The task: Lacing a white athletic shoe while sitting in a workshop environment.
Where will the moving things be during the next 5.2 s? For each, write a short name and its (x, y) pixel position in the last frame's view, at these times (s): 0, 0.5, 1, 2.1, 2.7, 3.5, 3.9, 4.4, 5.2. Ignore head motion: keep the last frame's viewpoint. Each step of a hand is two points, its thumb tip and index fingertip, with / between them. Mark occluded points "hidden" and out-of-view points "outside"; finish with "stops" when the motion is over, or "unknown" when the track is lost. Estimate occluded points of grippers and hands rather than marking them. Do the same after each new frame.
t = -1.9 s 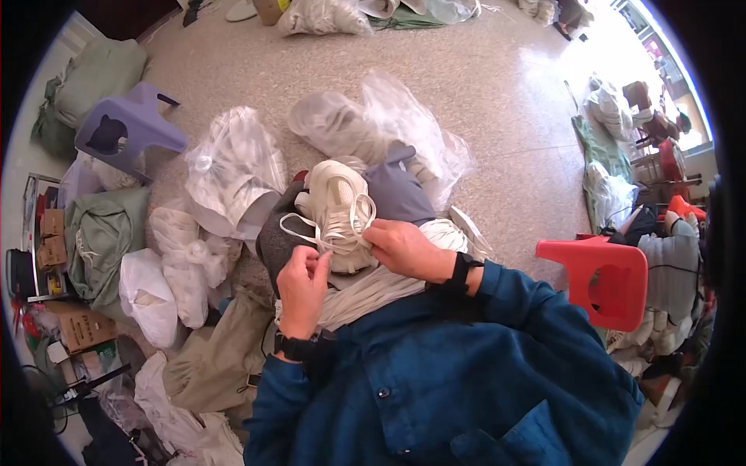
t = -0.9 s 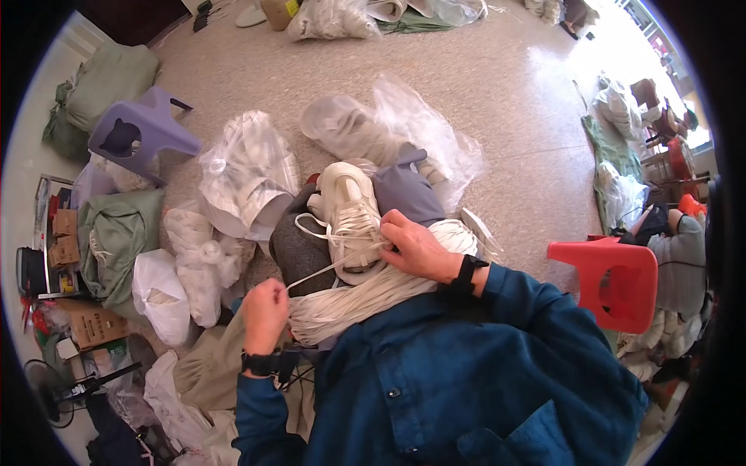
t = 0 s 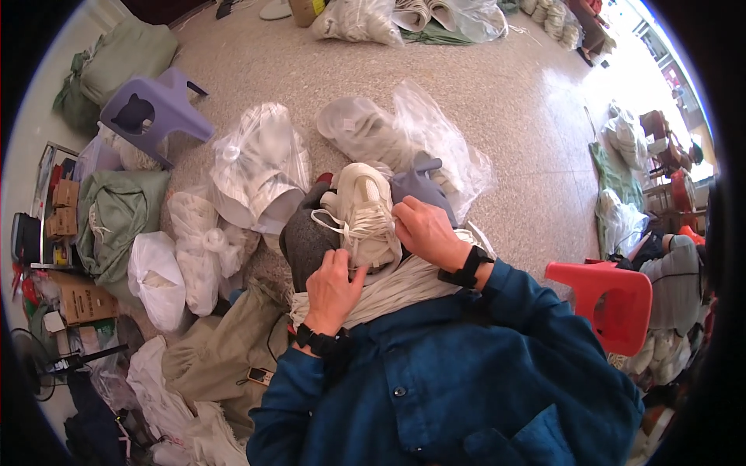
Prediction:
laced white shoe upper: (366, 214) (366, 213) (361, 200) (366, 213) (364, 214) (325, 179) (292, 202) (296, 200) (380, 199)
laced white shoe upper: hidden hidden hidden hidden hidden (372, 217) (356, 212) (376, 181) (427, 218)
white shoelace: (353, 231) (366, 252) (348, 233) (368, 239) (365, 242) (306, 198) (273, 215) (272, 208) (364, 184)
left hand: (358, 261)/(348, 255) (342, 290)/(336, 284) (350, 249)/(347, 248) (335, 238)/(337, 231) (336, 242)/(336, 243) (282, 201)/(282, 196) (254, 226)/(258, 222) (255, 228)/(260, 222) (345, 199)/(352, 196)
right hand: (400, 221)/(397, 216) (394, 251)/(399, 239) (369, 260)/(368, 250) (405, 251)/(406, 239) (401, 242)/(398, 237) (397, 231)/(390, 215) (379, 230)/(373, 214) (413, 177)/(403, 156) (442, 203)/(426, 199)

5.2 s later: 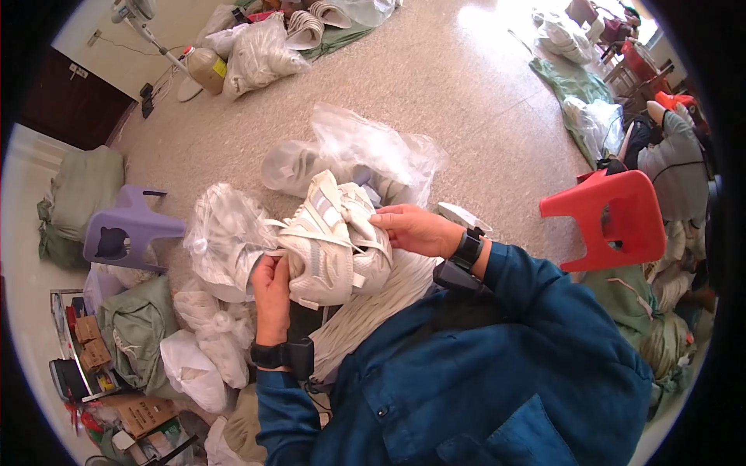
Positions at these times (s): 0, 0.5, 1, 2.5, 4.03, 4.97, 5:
laced white shoe upper: (318, 242) (331, 235) (340, 210) (448, 225) hidden hidden hidden
laced white shoe upper: (367, 239) (375, 259) (384, 182) (442, 239) hidden hidden hidden
white shoelace: (298, 236) (308, 233) (318, 235) hidden hidden hidden hidden
left hand: (288, 258)/(294, 251) (290, 258)/(291, 255) (300, 252)/(295, 235) (322, 285)/(304, 263) (344, 288)/(341, 277) (383, 291)/(387, 287) (381, 290)/(384, 286)
right hand: (370, 221)/(363, 219) (360, 240)/(340, 223) (383, 217)/(353, 203) (459, 246)/(454, 243) (378, 205)/(370, 200) stops

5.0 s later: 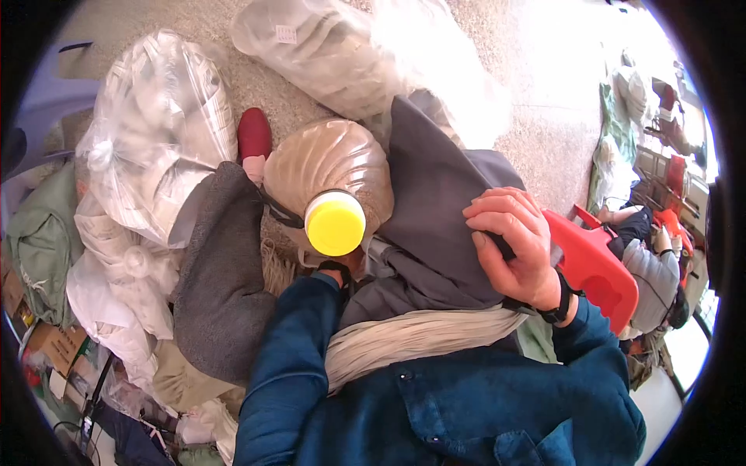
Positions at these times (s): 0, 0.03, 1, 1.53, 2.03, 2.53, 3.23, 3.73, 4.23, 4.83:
stack of white shoe uppers: hidden hidden (217, 464) outside (379, 396) (355, 251) (345, 233) (347, 242) (341, 262) (343, 259)
left hand: (361, 250)/(364, 242) (359, 249)/(362, 241) (228, 410)/(230, 409) outside/(181, 456) (283, 405)/(260, 360) (273, 211)/(248, 179) (254, 166)/(255, 133) (264, 196)/(233, 159) (316, 298)/(286, 259) (308, 279)/(289, 249)
right hand: (484, 231)/(481, 223) (485, 231)/(481, 223) (486, 291)/(489, 279) (521, 272)/(536, 252) (520, 291)/(528, 277) (404, 294)/(437, 183) (454, 206)/(393, 189) (393, 220)/(407, 182) (379, 237)/(396, 212) (378, 275)/(387, 235)

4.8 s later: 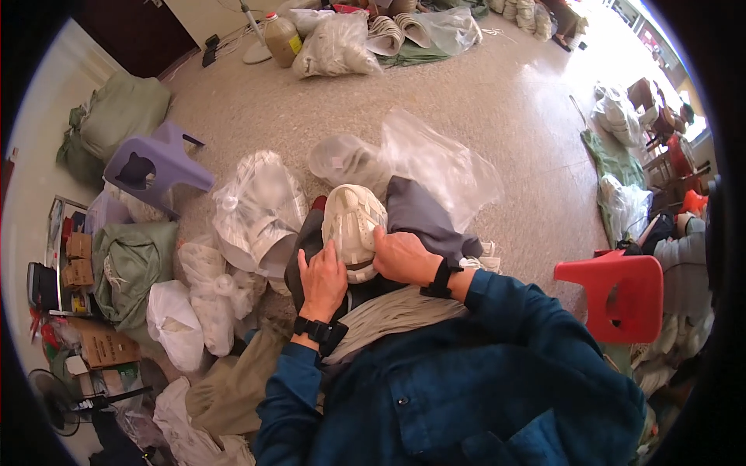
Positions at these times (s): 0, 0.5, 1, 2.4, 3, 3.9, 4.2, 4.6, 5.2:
white shoelace: hidden hidden hidden (354, 291) (477, 254) (428, 248) (385, 230) (376, 232) (377, 232)
left hand: (340, 262)/(331, 241) (341, 265)/(336, 242) (356, 284)/(333, 256) (178, 298)/(176, 297) (235, 349)/(232, 349) (367, 241)/(360, 242) (377, 252)/(369, 245) (382, 254)/(375, 240) (388, 256)/(377, 239)
right hand: (378, 257)/(381, 233) (385, 266)/(385, 249) (397, 294)/(400, 290) (498, 257)/(503, 273) (575, 196)/(571, 203) (433, 253)/(427, 257) (390, 228)/(391, 227) (381, 231)/(386, 229) (382, 233)/(385, 229)

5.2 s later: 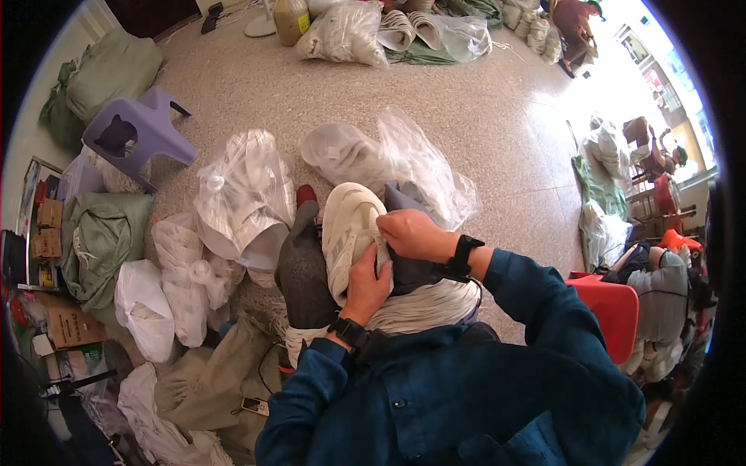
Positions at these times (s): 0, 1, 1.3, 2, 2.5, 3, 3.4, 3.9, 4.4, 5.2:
white shoelace: (380, 235) (372, 256) (373, 258) (317, 242) (360, 241) (399, 254) (394, 285) (408, 228) (422, 265) (399, 260)
left hand: (389, 261)/(378, 242) (371, 268)/(368, 248) (369, 256)/(375, 253) (235, 263)/(245, 267) (365, 276)/(364, 268) (344, 313)/(354, 315) (381, 289)/(382, 285) (395, 285)/(395, 284) (347, 293)/(351, 294) (365, 271)/(364, 267)
right hand: (385, 236)/(388, 233) (378, 247)/(393, 238) (386, 244)/(394, 241) (378, 240)/(385, 230) (382, 291)/(381, 288) (470, 199)/(453, 187) (410, 287)/(402, 286) (405, 280)/(396, 275) (501, 226)/(501, 225) (433, 245)/(433, 243)

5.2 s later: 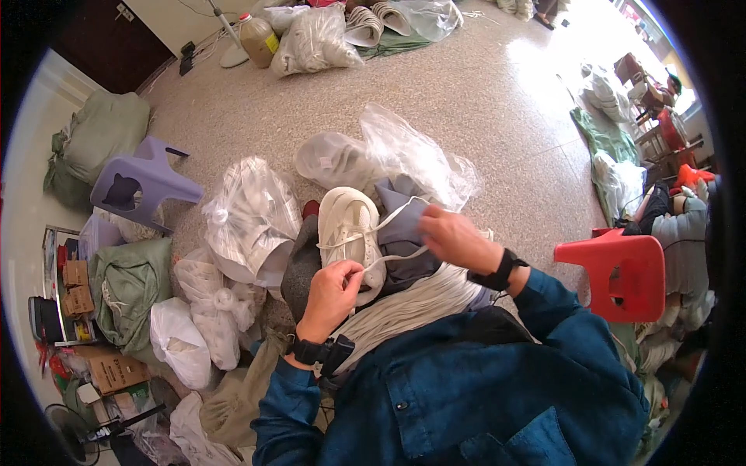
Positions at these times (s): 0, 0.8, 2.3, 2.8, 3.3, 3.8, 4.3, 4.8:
white shoelace: (394, 256) (398, 214) (407, 204) stops
left hand: (361, 273)/(361, 270) (350, 243)/(348, 232) (345, 226)/(333, 213) (356, 236)/(355, 224) (348, 238)/(352, 224) (347, 238)/(350, 224) unknown
right hand: (427, 235)/(426, 233) (379, 243)/(375, 241) (374, 239)/(374, 236) (373, 235)/(373, 232) (374, 243)/(381, 241) (371, 245)/(376, 239) (371, 247)/(374, 245) (377, 248)/(382, 245)

